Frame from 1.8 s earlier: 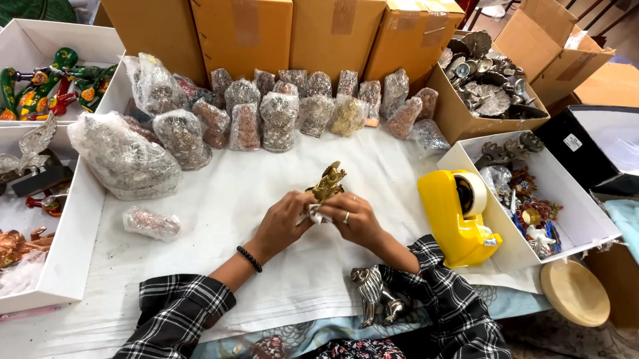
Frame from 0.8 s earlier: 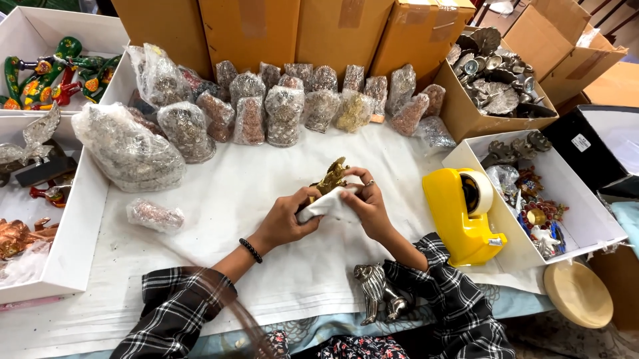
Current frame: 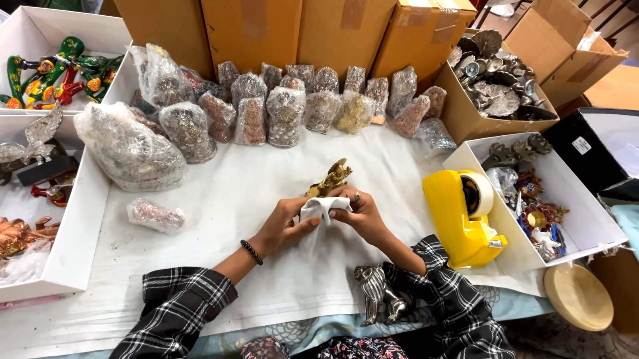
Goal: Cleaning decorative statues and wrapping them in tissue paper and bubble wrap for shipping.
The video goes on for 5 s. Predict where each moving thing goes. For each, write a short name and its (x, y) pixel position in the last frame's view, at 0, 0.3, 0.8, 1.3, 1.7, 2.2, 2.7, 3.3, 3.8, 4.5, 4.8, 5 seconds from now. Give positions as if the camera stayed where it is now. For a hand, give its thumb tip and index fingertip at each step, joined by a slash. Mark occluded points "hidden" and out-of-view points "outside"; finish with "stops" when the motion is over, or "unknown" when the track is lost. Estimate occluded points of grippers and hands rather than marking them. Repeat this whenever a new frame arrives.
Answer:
white cleaning cloth: (323, 209) (323, 217) (304, 218) (318, 200) (328, 218) (330, 224) (327, 218) (321, 201) (317, 217) (321, 210) stops
left hand: (319, 219)/(318, 212) (315, 208)/(315, 210) (297, 188)/(320, 200) (313, 207)/(318, 210) (306, 222)/(326, 218) (307, 210)/(321, 215) (313, 202)/(327, 185) (325, 220)/(312, 183) (316, 223)/(319, 214) (319, 212)/(319, 192) (313, 211)/(319, 198) (320, 210)/(322, 197)
right hand: (331, 212)/(335, 211) (329, 218)/(327, 212) (329, 218)/(325, 212) (339, 205)/(338, 196) (348, 212)/(349, 217) (360, 218)/(348, 228) (341, 211)/(337, 207) (334, 207)/(341, 175) (332, 217)/(327, 202) (338, 206)/(331, 197) (335, 205)/(329, 187) (341, 203)/(335, 194)

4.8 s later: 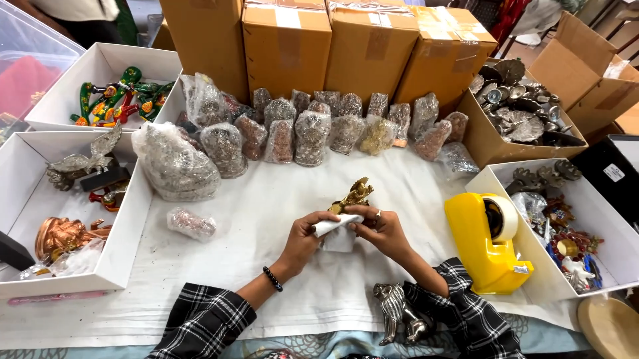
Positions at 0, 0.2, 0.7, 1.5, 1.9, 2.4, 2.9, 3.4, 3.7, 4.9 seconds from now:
white cleaning cloth: (337, 231) (340, 228) (333, 225) (334, 232) (334, 232) (335, 239) (333, 249) (330, 250) stops
left hand: (332, 230)/(338, 218) (339, 229)/(341, 217) (344, 241)/(343, 230) (339, 229)/(338, 234) (340, 230)/(341, 236) (343, 234)/(337, 245) (342, 238)/(341, 246) (331, 233)/(339, 240) stops
right hand: (353, 226)/(348, 208) (359, 223)/(353, 214) (355, 229)/(350, 219) (346, 236)/(344, 218) (349, 229)/(348, 216) (348, 232)/(349, 222) (346, 244)/(342, 235) (349, 244)/(340, 235) (341, 241)/(340, 232) (341, 244)/(339, 236)

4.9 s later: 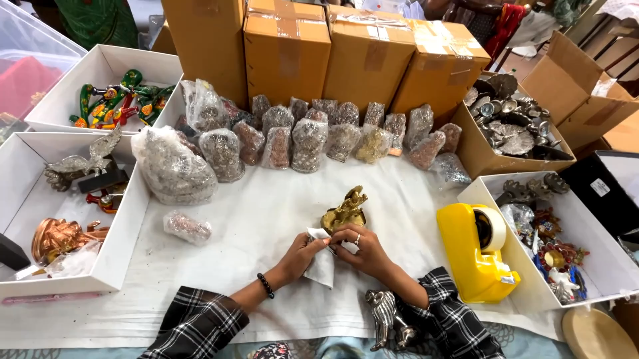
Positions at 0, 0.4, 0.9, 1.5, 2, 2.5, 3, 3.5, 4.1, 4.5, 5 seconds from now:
white cleaning cloth: (321, 257) (322, 257) (323, 257) (323, 259) (323, 260) (323, 260) (330, 248) (321, 236) (386, 222) (381, 208) (354, 224)
left hand: (327, 240)/(331, 246) (329, 240)/(330, 250) (329, 241)/(330, 251) (328, 241)/(331, 249) (329, 242)/(330, 251) (330, 243)/(329, 254) (331, 242)/(331, 240) (329, 236)/(327, 220) (322, 228)/(319, 211) (324, 229)/(322, 211) (334, 232)/(334, 208)
right hand: (335, 248)/(333, 240) (337, 248)/(336, 240) (337, 249)/(336, 241) (336, 251)/(336, 241) (336, 250)/(335, 242) (338, 250)/(336, 242) (340, 243)/(341, 237) (344, 251)/(337, 232) (384, 229)/(392, 220) (373, 211)/(375, 201) (360, 224)/(348, 213)

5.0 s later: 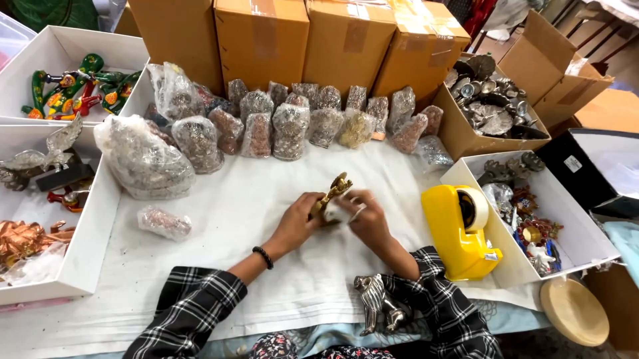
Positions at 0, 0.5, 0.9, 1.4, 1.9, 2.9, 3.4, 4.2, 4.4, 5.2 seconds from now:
white cleaning cloth: (342, 209) (336, 209) (338, 216) (325, 224) (336, 208) (336, 210) (343, 210) (335, 214) hidden hidden
left hand: (323, 218)/(322, 194) (318, 206)/(315, 203) (313, 207)/(314, 198) (319, 233)/(319, 197) (314, 215)/(315, 191) (316, 216)/(312, 195) (319, 222)/(318, 203) stops
right hand: (348, 209)/(336, 199) (345, 224)/(336, 206) (342, 225)/(336, 208) (332, 233)/(318, 229) (336, 217)/(331, 210) (334, 219)/(331, 211) (344, 214)/(336, 209) (341, 218)/(335, 205) (338, 226)/(333, 214) (336, 230)/(330, 221)

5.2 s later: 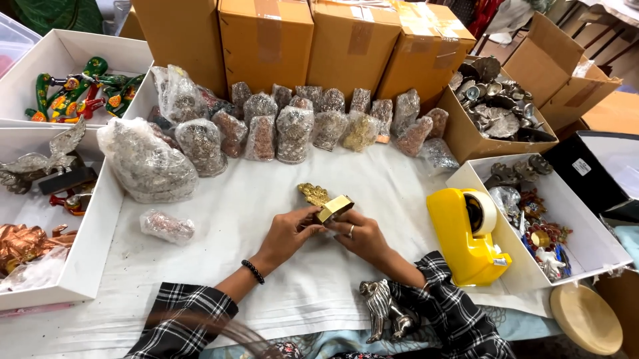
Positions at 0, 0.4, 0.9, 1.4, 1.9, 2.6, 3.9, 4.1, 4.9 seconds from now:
white cleaning cloth: hidden hidden (340, 215) (345, 215) (335, 230) (371, 201) (341, 213) (322, 221) (388, 174)
left hand: (321, 230)/(319, 207) (321, 229)/(318, 206) (322, 230)/(318, 207) (322, 231)/(318, 207) (321, 231)/(318, 208) (321, 230)/(318, 205) (317, 236)/(315, 218) (309, 228)/(315, 219) (309, 220)/(311, 215)
right hand: (336, 235)/(330, 225) (335, 233)/(331, 227) (342, 220)/(342, 210) (346, 221)/(345, 213) (333, 234)/(331, 227) (368, 200)/(371, 196) (340, 220)/(336, 216) (334, 235)/(328, 233) (379, 195)/(383, 184)

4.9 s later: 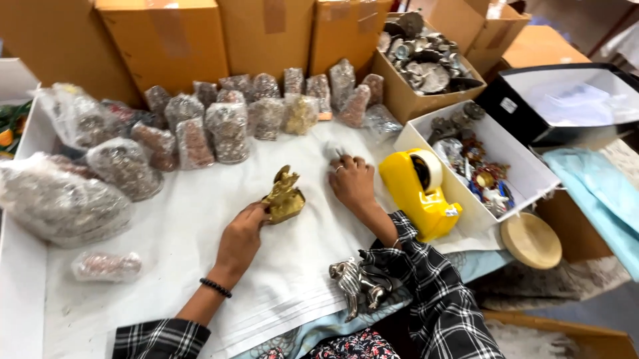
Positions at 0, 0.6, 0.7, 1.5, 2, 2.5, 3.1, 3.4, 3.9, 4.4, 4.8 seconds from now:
clear bubble wrap sheet: (450, 155) (450, 155) (443, 159) (383, 116) (283, 149) (279, 184) (273, 217) (289, 236) (289, 211) (292, 199) (280, 206)
left hand: (264, 220)/(265, 214) (266, 219)/(268, 213) (269, 222)/(268, 217) (294, 219)/(282, 197) (277, 150)/(278, 142) (290, 179)/(297, 168) (211, 183)/(245, 192) (243, 233)/(254, 227) (244, 230)/(227, 204) (256, 247)/(261, 225) (252, 245)/(243, 206)
right hand: (332, 177)/(334, 165) (448, 144)/(455, 149) (435, 153)/(451, 167) (423, 122)/(420, 117) (323, 154)/(308, 156) (307, 184)/(303, 168) (324, 213)/(326, 203) (325, 241)/(321, 213) (335, 199)/(342, 178) (340, 193)/(336, 177) (333, 212)/(328, 174)

